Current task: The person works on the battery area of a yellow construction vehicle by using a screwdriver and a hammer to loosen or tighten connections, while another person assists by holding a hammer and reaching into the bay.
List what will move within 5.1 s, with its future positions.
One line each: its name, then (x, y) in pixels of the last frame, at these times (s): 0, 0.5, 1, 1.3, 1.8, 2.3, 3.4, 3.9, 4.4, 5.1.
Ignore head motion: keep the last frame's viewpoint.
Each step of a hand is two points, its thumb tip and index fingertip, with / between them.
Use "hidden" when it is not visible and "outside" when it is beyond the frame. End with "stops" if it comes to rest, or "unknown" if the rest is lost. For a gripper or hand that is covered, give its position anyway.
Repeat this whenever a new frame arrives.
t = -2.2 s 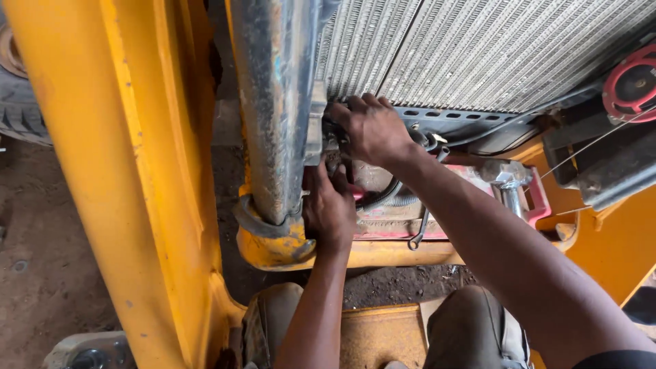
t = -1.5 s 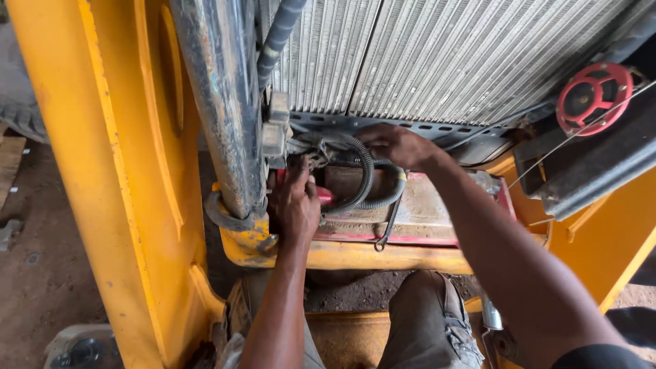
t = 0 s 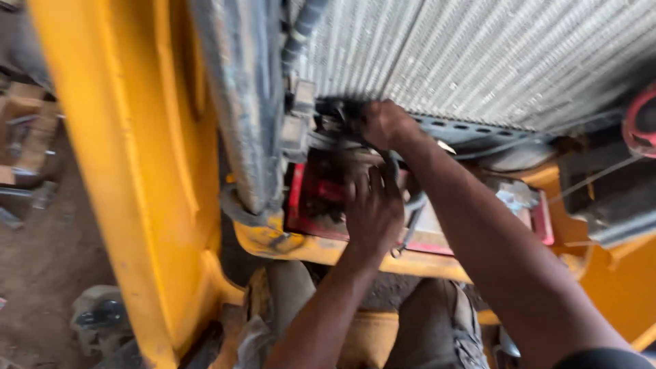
steel-handled sledge hammer: (515, 205) (515, 205) (515, 205) (515, 205) (515, 205) (515, 205) (515, 205) (515, 205) (515, 205) (492, 270)
blue-handled screwdriver: hidden hidden hidden hidden (448, 345) (448, 345) (448, 345) (439, 363) outside (367, 324)
black ribbed battery cable with metal clamp: (381, 125) (384, 157) stops
looped ribbed battery cable with red terminal cap: (390, 174) (390, 179) (383, 171) (384, 175) (383, 178) (362, 225) stops
left hand: (398, 188)/(387, 163) (352, 275)/(344, 261) (272, 201)/(216, 179) (278, 182)/(225, 161) (280, 182)/(221, 158) (289, 181)/(234, 154) (249, 183)/(193, 146) outside outside outside
right hand: (355, 123)/(364, 118) (369, 219)/(356, 212) (318, 179)/(312, 164) (317, 185)/(311, 176) (316, 183)/(307, 174) (420, 244)/(417, 230) outside outside outside (461, 272)/(471, 259)

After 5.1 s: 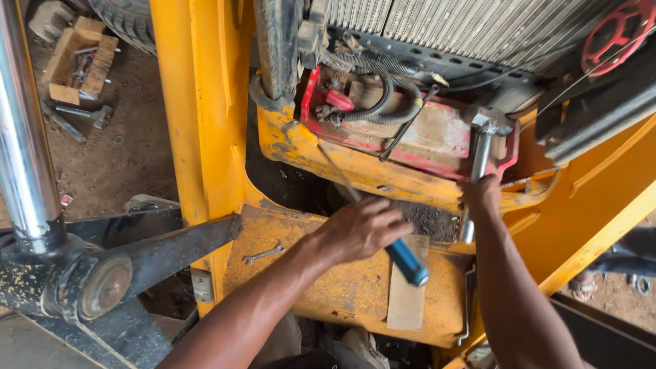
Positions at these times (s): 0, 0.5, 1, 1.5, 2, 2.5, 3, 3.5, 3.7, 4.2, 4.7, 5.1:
steel-handled sledge hammer: (481, 159) (484, 300) (433, 358) (394, 339) (402, 338) (458, 354) (410, 346) (396, 341) (397, 341) (444, 365) (429, 339) (428, 346)
blue-handled screwdriver: (377, 223) (373, 204) (361, 196) (349, 204) (350, 200) (347, 196) (355, 212) (349, 196) (351, 194) (351, 192) (348, 202) (348, 198)
left hand: (400, 229)/(402, 231) (381, 222)/(378, 216) (379, 209)/(363, 204) (371, 213)/(366, 202) (370, 208)/(357, 210) (375, 209)/(357, 204) (381, 225)/(368, 216) (374, 220)/(359, 209) (374, 220)/(363, 208) (378, 230)/(360, 209) (355, 228)/(350, 218) (363, 227)/(352, 214)
right hand: (459, 182)/(469, 175) (445, 298)/(450, 301) (385, 342)/(391, 349) (352, 324)/(356, 324) (357, 339)/(364, 335) (383, 343)/(389, 333) (363, 350)/(367, 343) (349, 348)/(363, 339) (349, 348)/(363, 340) (375, 353)/(377, 347) (368, 340)/(377, 342) (366, 345)/(378, 359)

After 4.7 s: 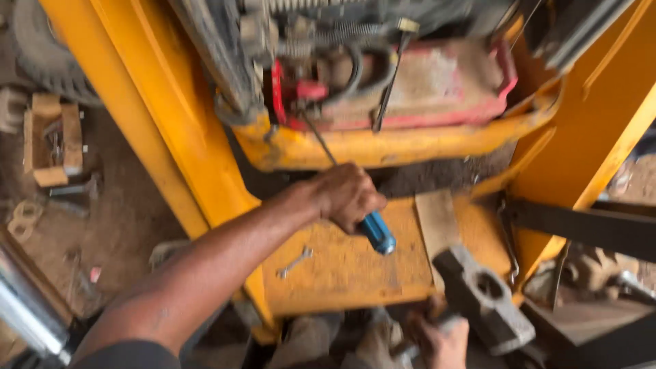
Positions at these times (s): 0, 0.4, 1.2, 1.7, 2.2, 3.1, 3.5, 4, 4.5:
steel-handled sledge hammer: (469, 307) (469, 315) (473, 292) (509, 331) (484, 344) (419, 288) (487, 327) (461, 306) (474, 315)
blue-handled screwdriver: (352, 190) (351, 186) (358, 164) (360, 179) (349, 176) (350, 179) (353, 184) (382, 177) (382, 166)
left hand: (363, 220)/(355, 211) (371, 216)/(355, 207) (377, 205)/(369, 189) (376, 207)/(365, 196) (372, 210)/(354, 199) (359, 212)/(359, 200) (365, 212)/(356, 202) (408, 205)/(394, 196) (423, 170)/(408, 177)
right hand: (412, 322)/(420, 321) (411, 327)/(427, 337) (421, 317)/(427, 315) (424, 319)/(420, 304) (470, 347)/(470, 333) (381, 306)/(387, 297) (388, 311)/(388, 299) (411, 332)/(419, 334) (426, 344)/(439, 343)

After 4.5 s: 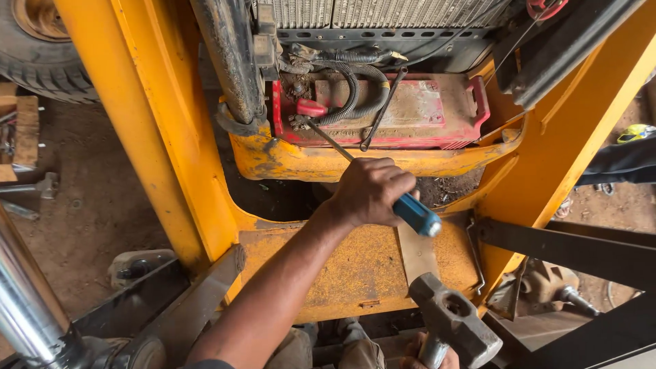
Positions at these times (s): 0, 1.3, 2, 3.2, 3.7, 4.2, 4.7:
steel-handled sledge hammer: (448, 326) (431, 247) (469, 309) (469, 323) (475, 334) (468, 346) (463, 353)
blue-handled screwdriver: (376, 181) (367, 147) (353, 168) (347, 172) (343, 174) (341, 181) (340, 181)
left hand: (414, 187)/(399, 193) (401, 164)/(382, 159) (392, 190)/(380, 174) (384, 195)/(370, 181) (373, 202)/(354, 189) (369, 211)/(352, 192) (368, 214)/(355, 193)
right hand: (404, 356)/(416, 355) (410, 327)/(421, 304) (415, 326)/(428, 335) (413, 333)/(426, 338) (432, 325)/(435, 318) (434, 336)/(438, 328) (426, 330)/(426, 323)

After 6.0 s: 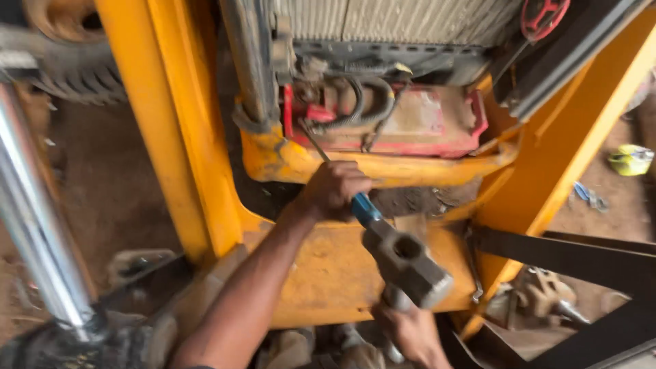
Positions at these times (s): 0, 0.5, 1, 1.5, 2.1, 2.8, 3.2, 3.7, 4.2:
steel-handled sledge hammer: (404, 277) (425, 307) (436, 302) (425, 286) (381, 247) stops
blue-handled screwdriver: (343, 184) (363, 207) (408, 269) (324, 224) (276, 254) hidden hidden (269, 233) (269, 233)
looped ribbed battery cable with red terminal cap: (353, 115) (353, 115) (353, 115) (353, 115) (353, 115) (353, 115) (353, 115) (361, 95) (348, 88)
left hand: (365, 195)/(358, 185) (390, 224)/(376, 219) (416, 272)/(399, 267) (325, 225)/(301, 201) (274, 248)/(268, 245) (292, 226)/(293, 228) (320, 132)/(300, 102) (319, 115)/(305, 106) (312, 134)/(294, 107)
right hand: (379, 304)/(384, 296) (394, 343)/(409, 309) (428, 342)/(424, 332) (414, 304)/(421, 302) (378, 263)/(388, 262) (398, 219)/(402, 215) (326, 126)/(329, 89) (325, 112)/(327, 87) (311, 109)/(315, 93)

